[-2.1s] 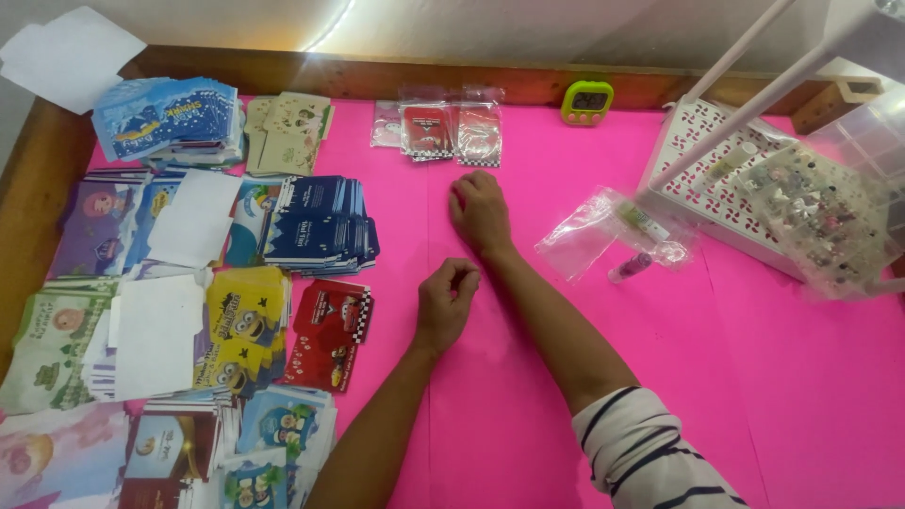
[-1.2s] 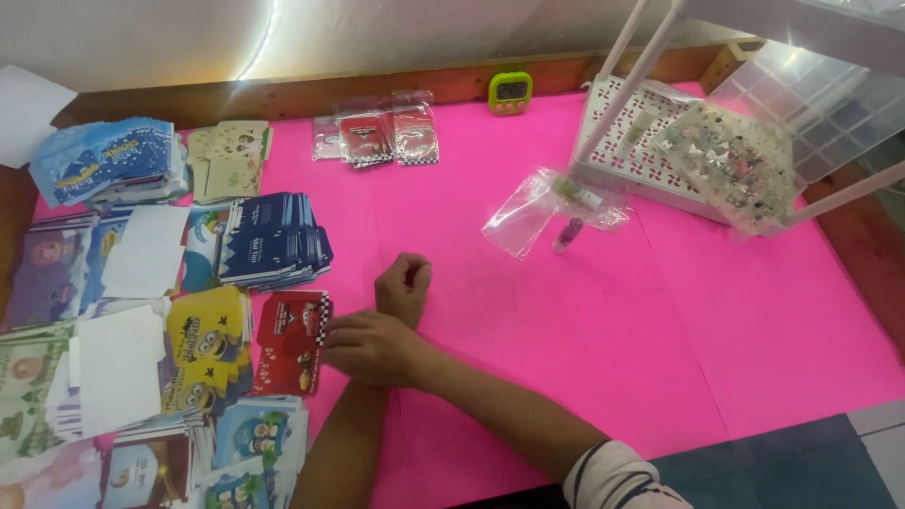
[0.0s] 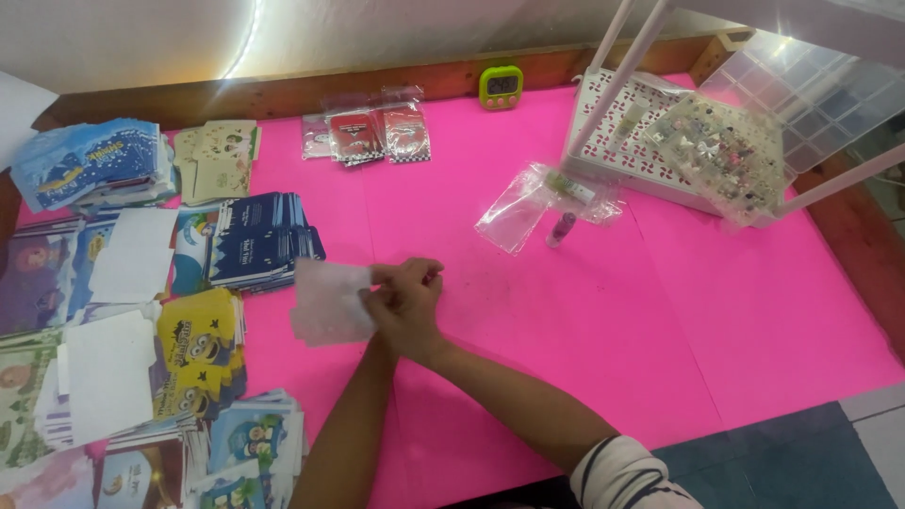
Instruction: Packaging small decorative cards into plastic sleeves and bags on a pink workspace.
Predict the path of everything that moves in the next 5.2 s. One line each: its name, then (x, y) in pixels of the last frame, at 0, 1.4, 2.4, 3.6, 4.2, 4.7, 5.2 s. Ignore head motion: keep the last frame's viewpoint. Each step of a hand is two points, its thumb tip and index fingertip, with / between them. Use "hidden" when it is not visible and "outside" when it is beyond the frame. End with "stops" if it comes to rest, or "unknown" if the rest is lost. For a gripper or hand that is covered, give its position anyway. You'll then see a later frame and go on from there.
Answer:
red printed card envelope: (334, 303) (465, 279) stops
purple glue stick: (561, 229) (551, 225) (469, 277) (448, 300) (472, 310) (485, 313) (469, 286)
left hand: (369, 301)/(379, 284) (415, 271)/(412, 253) (420, 284)/(426, 259) (427, 284)/(430, 268) (426, 284)/(430, 268) (424, 285)/(430, 270) (406, 286)/(420, 250)
right hand: (372, 290)/(374, 269) (538, 234)/(559, 216) (472, 281)/(474, 253) (450, 310)/(441, 287) (473, 320)/(462, 297) (482, 325)/(471, 303) (460, 297)/(466, 268)

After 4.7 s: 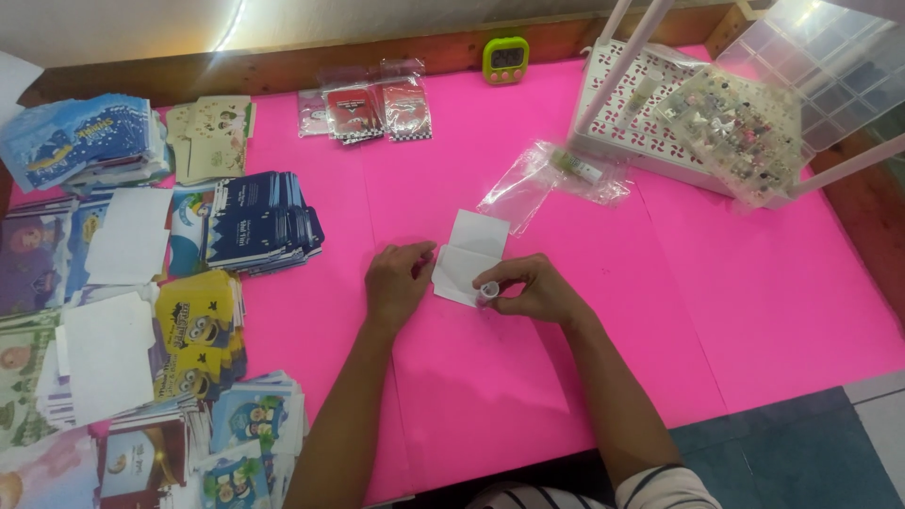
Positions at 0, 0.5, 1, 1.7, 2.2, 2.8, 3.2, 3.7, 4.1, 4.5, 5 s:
purple glue stick: (486, 293) (471, 265) (448, 265) (444, 235) (450, 227) (484, 178) stops
left hand: (424, 264)/(431, 249) (407, 266)/(421, 228) (407, 265)/(423, 228) (409, 265)/(423, 231) (409, 265)/(424, 232) (408, 265)/(425, 235) (408, 265)/(426, 237) (408, 265)/(427, 238) (418, 259)/(431, 240) (426, 266)/(438, 240) (441, 271)/(448, 254)
right hand: (484, 305)/(472, 282) (462, 276)/(468, 247) (445, 274)/(444, 248) (439, 243)/(438, 217) (443, 238)/(450, 213) (476, 192)/(481, 177) (473, 191)/(480, 171) (480, 239)/(484, 221) (462, 308)/(468, 271) (464, 298)/(468, 283) (465, 304)/(466, 287)

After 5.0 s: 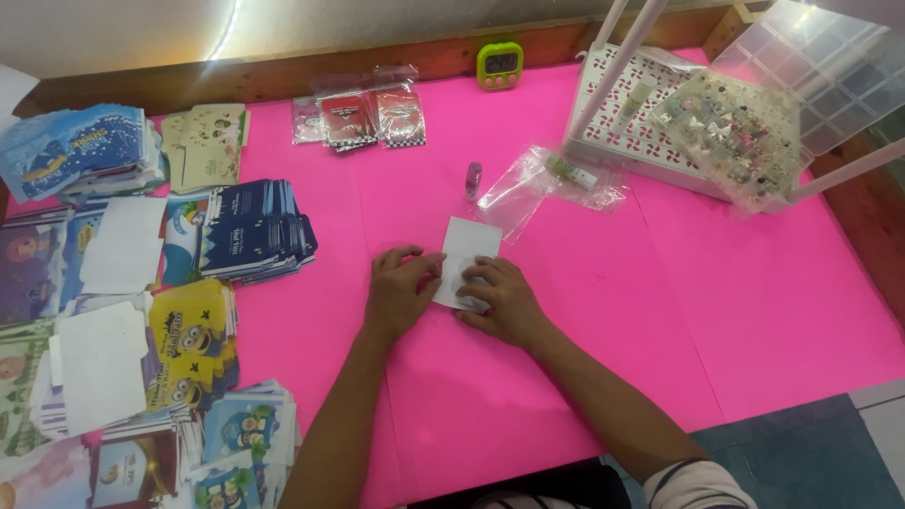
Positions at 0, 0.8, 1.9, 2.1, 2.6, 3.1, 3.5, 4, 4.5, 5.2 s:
left hand: (434, 278)/(441, 261) (435, 290)/(445, 260) (452, 294)/(449, 253) (459, 293)/(450, 253) (448, 291)/(448, 253) stops
right hand: (458, 312)/(459, 294) (460, 303)/(461, 296) (469, 300)/(473, 261) (469, 300)/(479, 252) (468, 303)/(493, 251) (467, 299)/(490, 253) (468, 303)/(487, 238) (478, 259)/(494, 226) (479, 260)/(486, 234) (487, 272)/(497, 229)

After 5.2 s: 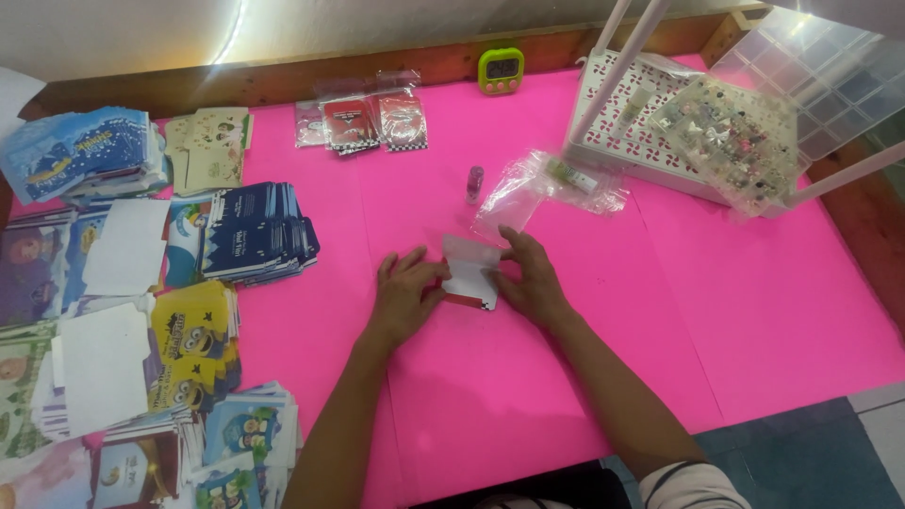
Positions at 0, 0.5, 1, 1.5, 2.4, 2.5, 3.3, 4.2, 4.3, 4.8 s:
red printed card envelope: (470, 274) (461, 284) (461, 281) (470, 290) (468, 283) (470, 282) (473, 284) (466, 256) (464, 255) (471, 285)
left hand: (442, 293)/(448, 278) (439, 294)/(437, 273) (436, 292)/(440, 287) (483, 309)/(472, 268) (489, 312)/(461, 266) (489, 311)/(460, 265) (459, 290)/(452, 260) (445, 281)/(426, 243) (442, 278)/(423, 242) (430, 275)/(421, 240)
right hand: (488, 275)/(497, 232) (483, 305)/(478, 293) (476, 308)/(479, 301) (472, 303)/(468, 283) (476, 294)/(467, 275) (477, 294)/(468, 275) (478, 295)/(484, 259) (488, 277)/(498, 245) (486, 280)/(493, 252) (501, 273)/(501, 276)

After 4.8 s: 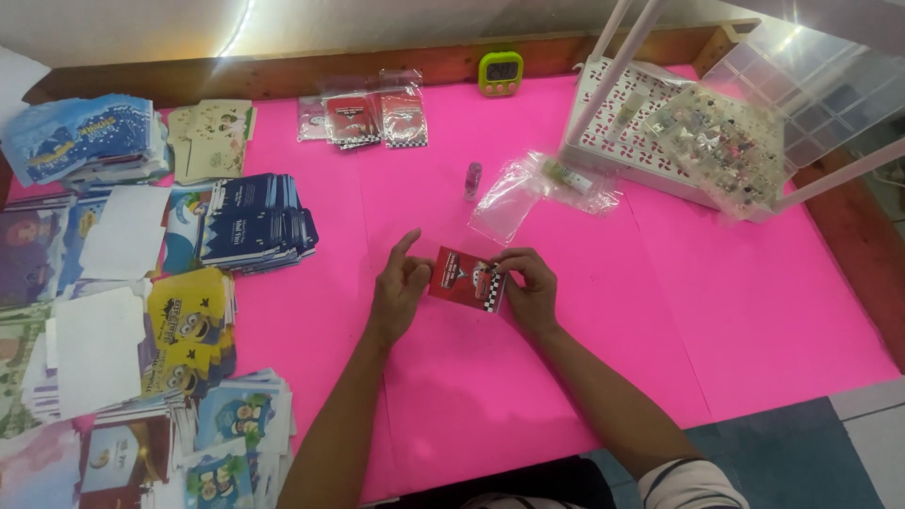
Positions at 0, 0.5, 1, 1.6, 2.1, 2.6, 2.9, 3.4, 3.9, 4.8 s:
red printed card envelope: (467, 279) (445, 267) (443, 271) (447, 272) (423, 255) (426, 259) (429, 261) (434, 264) (434, 264) (426, 269)
clear plastic sleeve: hidden hidden hidden hidden (502, 204) (499, 211) (492, 211) (425, 256) (457, 297) (467, 304)
left hand: (426, 268)/(418, 233) (425, 268)/(417, 235) (424, 270)/(420, 238) (427, 271)/(423, 238) (403, 265)/(383, 227) (402, 266)/(384, 231) (407, 266)/(408, 247) (411, 259)/(414, 256) (425, 267)/(429, 265) (399, 267)/(397, 237)
right hand: (496, 268)/(496, 271) (460, 298)/(448, 301) (234, 420)/(261, 362) (263, 380)/(259, 358) (487, 231)/(496, 220) (502, 228)/(505, 228) (487, 240)/(489, 237) (448, 282)/(451, 272) (462, 254)/(458, 249) (447, 277)/(447, 266)

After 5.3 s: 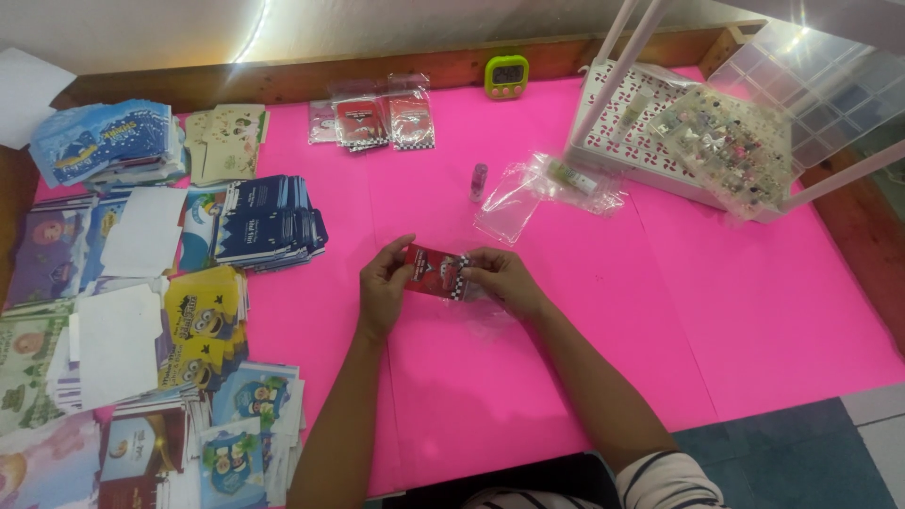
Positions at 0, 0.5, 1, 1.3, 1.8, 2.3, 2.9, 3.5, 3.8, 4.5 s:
red printed card envelope: (436, 271) (432, 280) (444, 292) (453, 267) (466, 289) (467, 291) (467, 290) (460, 289) (466, 290) (475, 297)
left hand: (412, 269)/(413, 238) (417, 265)/(421, 240) (433, 274)/(437, 249) (421, 261)/(423, 240) (442, 270)/(446, 263) (442, 279)/(443, 270) (441, 277)/(444, 270) (430, 266)/(433, 260) (442, 274)/(440, 264) (454, 284)/(451, 272)
right hand: (455, 274)/(456, 261) (454, 279)/(453, 269) (455, 289)/(452, 278) (459, 268)/(459, 260) (461, 267)/(462, 255) (477, 256)/(477, 242) (532, 218)/(561, 197) (461, 274)/(458, 255) stops

